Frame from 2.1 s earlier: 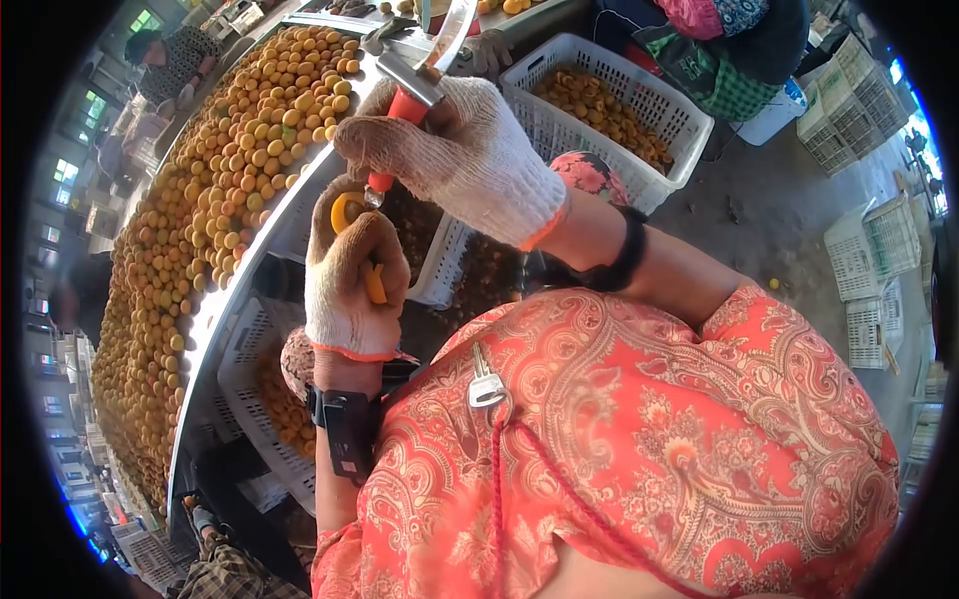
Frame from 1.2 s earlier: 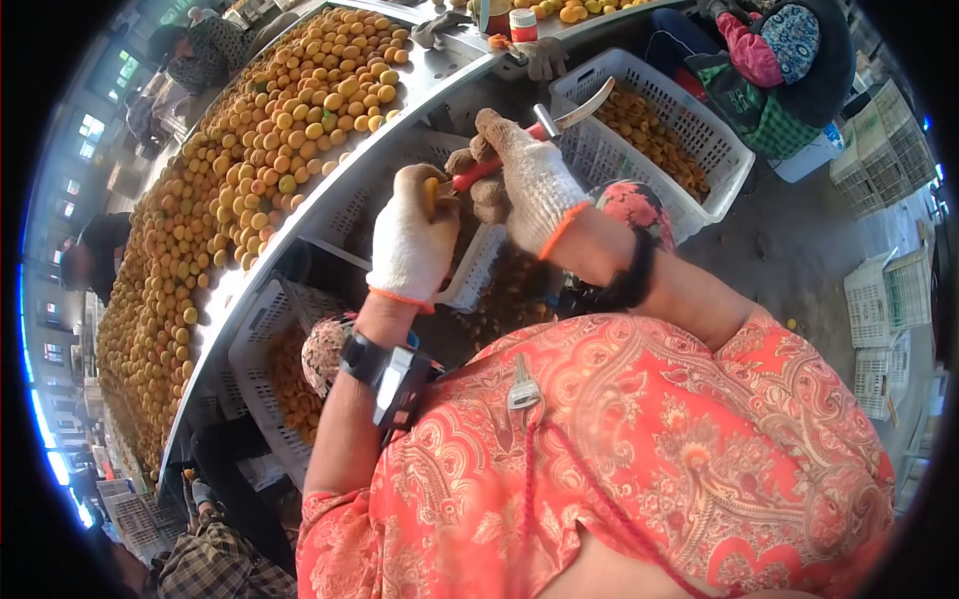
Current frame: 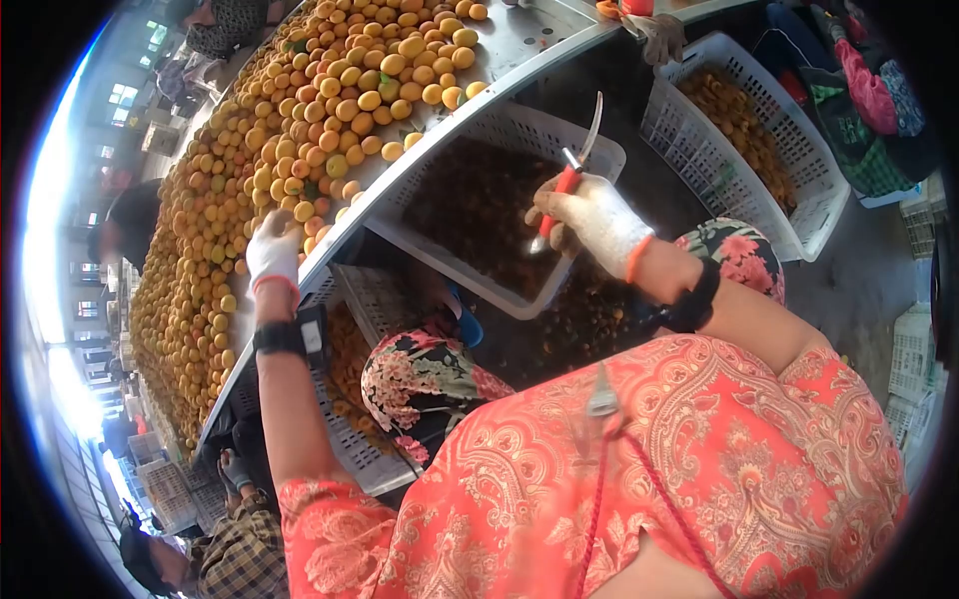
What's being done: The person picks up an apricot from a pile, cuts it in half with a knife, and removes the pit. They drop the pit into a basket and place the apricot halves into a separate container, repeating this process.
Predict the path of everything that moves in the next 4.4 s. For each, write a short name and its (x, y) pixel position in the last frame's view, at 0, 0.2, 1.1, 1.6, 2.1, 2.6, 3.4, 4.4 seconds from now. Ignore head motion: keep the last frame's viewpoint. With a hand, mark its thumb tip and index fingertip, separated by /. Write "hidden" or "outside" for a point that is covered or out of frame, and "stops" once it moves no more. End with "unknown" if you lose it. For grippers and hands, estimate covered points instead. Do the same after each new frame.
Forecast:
red-handled curved knife: (571, 171) (568, 171) (552, 177) (468, 410) outside (509, 386) (486, 545) (491, 516)
red-blushed apricot: hidden hidden (303, 211) (456, 413) (488, 571) (476, 591) (387, 574) (423, 581)
left hand: (293, 231)/(289, 216) (316, 208)/(308, 201) (315, 214)/(310, 208) (488, 443)/(472, 387) (516, 588)/(493, 550) (491, 597)/(480, 585) (409, 587)/(368, 556) outside/(421, 557)
right hand: (541, 199)/(539, 206) (542, 198)/(543, 207) (547, 207)/(536, 218) (479, 440)/(461, 427) (510, 590)/(513, 579) (477, 406)/(487, 405) (502, 563)/(503, 531) (509, 538)/(520, 499)

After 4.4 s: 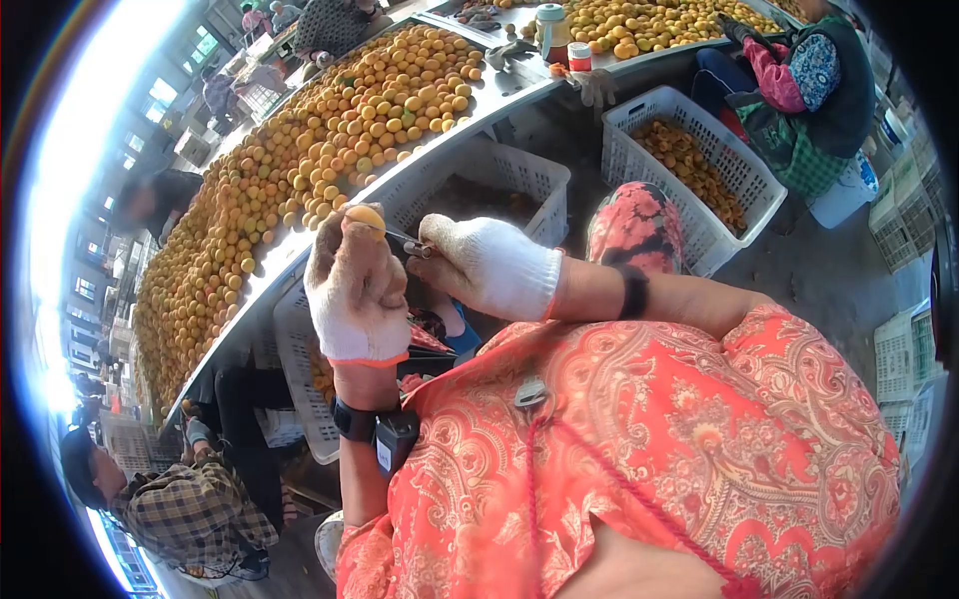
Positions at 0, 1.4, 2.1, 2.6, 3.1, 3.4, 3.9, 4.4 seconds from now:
red-handled curved knife: (415, 246) (426, 225) (422, 216) (430, 167) (401, 193) (396, 173) (368, 248) (405, 247)
red-blushed apricot: (364, 223) (392, 212) (398, 213) (422, 212) hidden hidden hidden hidden
left hand: (357, 226)/(370, 210) (360, 202)/(396, 207) (377, 202)/(401, 208) (424, 212)/(427, 188) (381, 230)/(397, 221) (385, 233)/(394, 209) (363, 262)/(382, 276) (416, 251)/(428, 257)
right hand: (423, 263)/(437, 254) (431, 249)/(447, 239) (427, 236)/(434, 235) (414, 181)/(415, 189) (378, 220)/(386, 196) (376, 205)/(382, 189) (358, 266)/(363, 249) (400, 274)/(409, 246)

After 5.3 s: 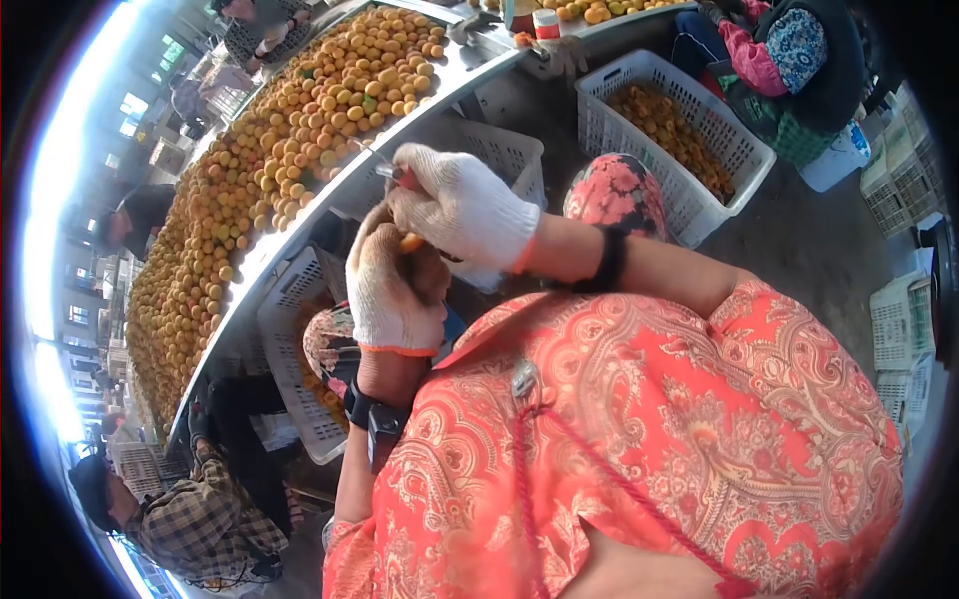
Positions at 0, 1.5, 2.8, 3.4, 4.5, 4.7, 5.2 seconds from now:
red-handled curved knife: (396, 174) (393, 202) (415, 201) (427, 206) (415, 144) (416, 126) (442, 142)
red-blushed apricot: (411, 241) (411, 268) (422, 268) (438, 268) (410, 207) (336, 223) hidden
left hand: (392, 217)/(406, 198) (379, 209)/(406, 222) (399, 203)/(419, 217) (402, 202)/(435, 220) (403, 193)/(408, 205) (330, 220)/(336, 222) (246, 294)/(239, 304)
right hand: (393, 201)/(401, 186) (405, 226)/(404, 211) (418, 232)/(412, 211) (440, 233)/(439, 217) (392, 166)/(397, 167) (404, 145)/(409, 139) (435, 156)/(436, 158)

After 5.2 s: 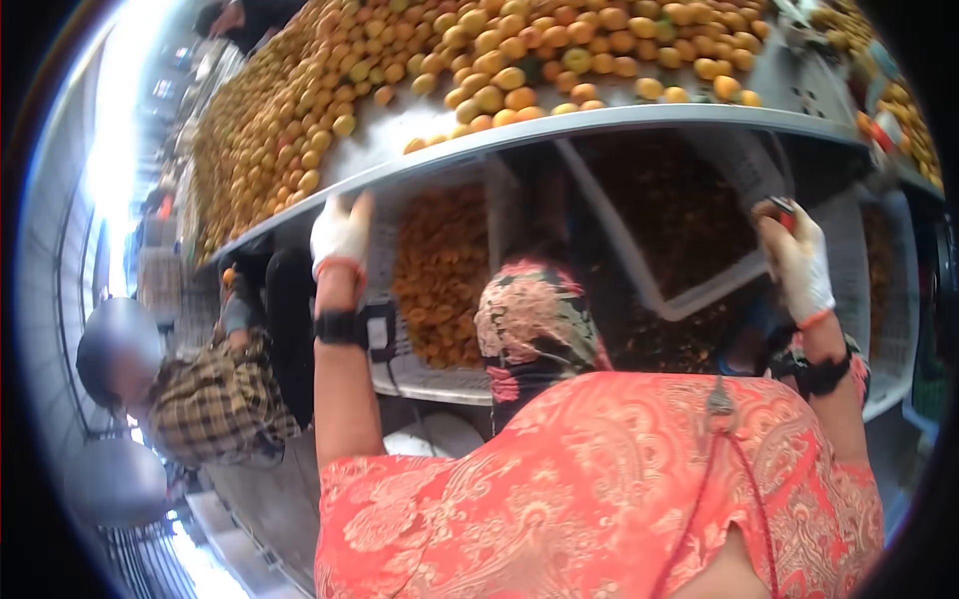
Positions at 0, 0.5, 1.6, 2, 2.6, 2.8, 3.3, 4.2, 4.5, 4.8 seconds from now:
red-handled curved knife: (784, 211) (773, 208) (763, 218) (759, 220) (745, 234) (737, 256) (731, 424) (770, 488) (777, 475) (763, 437)
yellow apricot: hidden hidden hidden hidden (580, 141) (553, 210) (659, 413) (699, 443) (726, 445) (720, 406)
left hand: (371, 195)/(353, 198) (475, 41)/(444, 24) (530, 31)/outside (531, 51)/(526, 27) (587, 152)/(579, 104) (578, 264)/(564, 153) (666, 482)/(683, 307) (711, 463)/(754, 394) (754, 445)/(759, 432) (731, 414)/(715, 394)
right hand: (766, 220)/(759, 215) (756, 218)/(749, 209) (752, 234)/(750, 222) (752, 234)/(751, 223) (736, 240)/(734, 246) (736, 282)/(732, 289) (714, 466)/(730, 436) (736, 534)/(746, 479) (755, 510)/(738, 479) (735, 464)/(744, 432)

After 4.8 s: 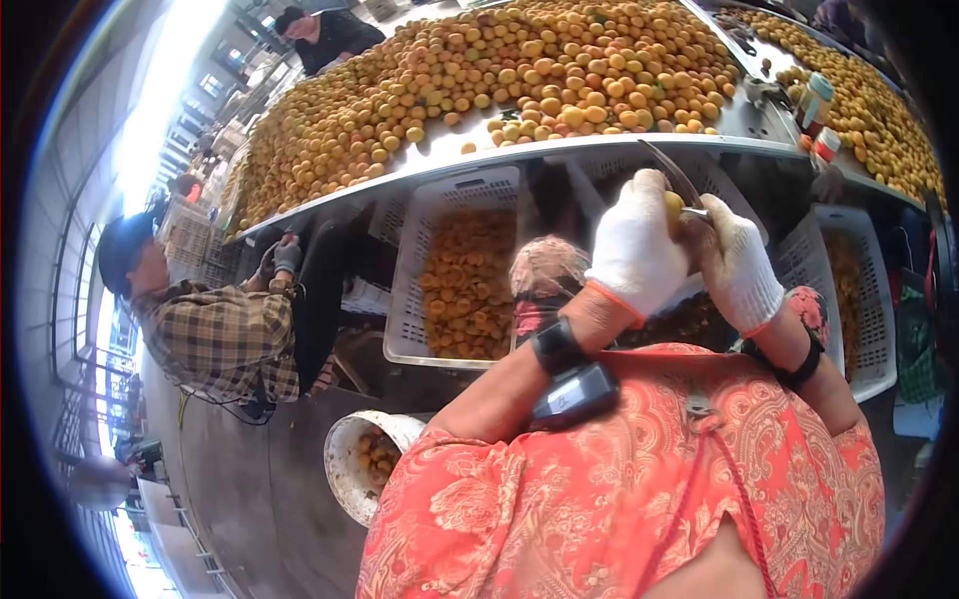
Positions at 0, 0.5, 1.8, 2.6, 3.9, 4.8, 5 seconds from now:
red-handled curved knife: (698, 210) (740, 180) (720, 208) (720, 230) (730, 235) (725, 207) (716, 217)
yellow apricot: (671, 210) (670, 202) (687, 207) (693, 227) (707, 183) (726, 171) (713, 171)
left hand: (681, 219)/(664, 197) (686, 238)/(686, 190) (696, 227)/(697, 190) (708, 256)/(696, 233) (717, 208)/(711, 162) (713, 155)/(725, 145) (696, 151)/(712, 157)
right hand: (687, 222)/(691, 222) (729, 194)/(732, 195) (713, 215)/(707, 232) (716, 233)/(729, 229) (722, 247)/(729, 253) (718, 221)/(728, 202) (709, 224)/(720, 216)

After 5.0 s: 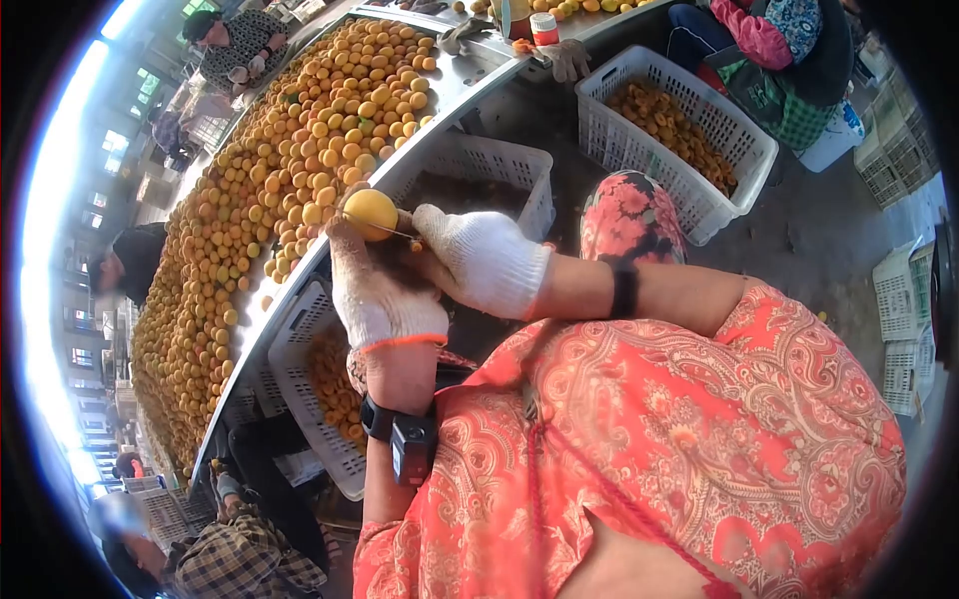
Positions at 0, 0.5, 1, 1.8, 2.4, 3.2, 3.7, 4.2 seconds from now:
red-handled curved knife: (415, 241) (424, 229) (419, 245) (426, 235) (409, 164) (379, 202) (406, 258) (394, 196)
yellow apricot: (369, 216) (377, 211) (392, 218) (389, 218) (406, 218) hidden hidden (404, 244)
left hand: (329, 227)/(366, 197) (334, 215)/(378, 196) (351, 213)/(405, 201) (349, 218)/(401, 212) (402, 212)/(407, 183) (368, 220)/(408, 191) (409, 238)/(455, 252) (370, 234)/(412, 213)
right hand: (410, 257)/(422, 233) (418, 248)/(432, 227) (419, 257)/(430, 227) (428, 258)/(433, 235) (390, 186)/(403, 195) (375, 220)/(393, 212) (408, 263)/(416, 245) (394, 212)/(402, 204)

